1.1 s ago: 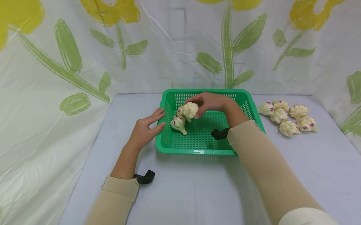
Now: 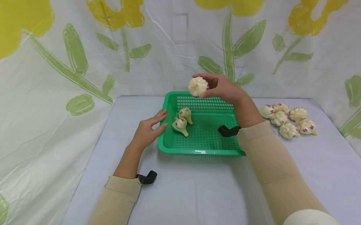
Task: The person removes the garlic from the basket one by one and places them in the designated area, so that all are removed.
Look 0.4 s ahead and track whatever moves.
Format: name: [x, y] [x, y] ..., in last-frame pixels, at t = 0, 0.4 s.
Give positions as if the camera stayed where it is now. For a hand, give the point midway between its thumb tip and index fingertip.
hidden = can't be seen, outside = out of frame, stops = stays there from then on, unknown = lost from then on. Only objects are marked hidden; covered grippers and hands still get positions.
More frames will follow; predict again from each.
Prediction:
white garlic bulb with purple marks: [198, 87] [216, 84]
right hand: [195, 86] [214, 84]

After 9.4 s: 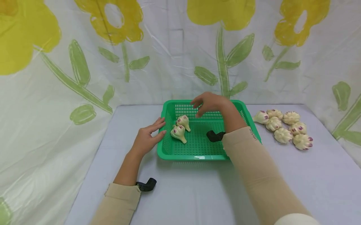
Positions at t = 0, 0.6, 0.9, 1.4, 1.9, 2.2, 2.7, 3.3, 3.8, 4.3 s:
right hand: [191, 111] [182, 118] [181, 119] [180, 121] [180, 121] [180, 121] [180, 119] [179, 117] stops

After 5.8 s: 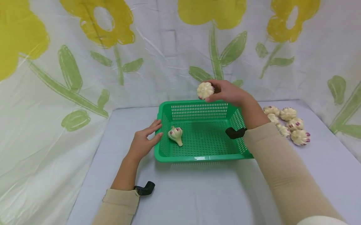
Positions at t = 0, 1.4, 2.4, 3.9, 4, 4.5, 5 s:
white garlic bulb with purple marks: [205, 91] [286, 114] [270, 133] [267, 134] stops
right hand: [201, 92] [280, 114] [266, 132] stops

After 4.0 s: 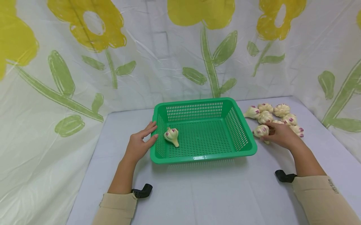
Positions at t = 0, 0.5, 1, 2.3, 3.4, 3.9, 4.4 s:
right hand: [260, 131] [259, 131] [260, 130] [250, 112] [191, 115] [175, 119] [172, 126]

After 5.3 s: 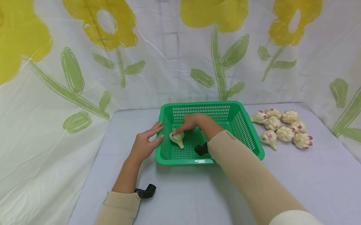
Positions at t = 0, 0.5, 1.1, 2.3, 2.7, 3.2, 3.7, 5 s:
white garlic bulb with purple marks: [177, 137] [178, 138] [178, 139] [176, 137] [176, 134] [177, 132] [177, 125] [178, 102]
right hand: [177, 133] [176, 134] [174, 137] [174, 135] [173, 134] [172, 132] [172, 127] [173, 102]

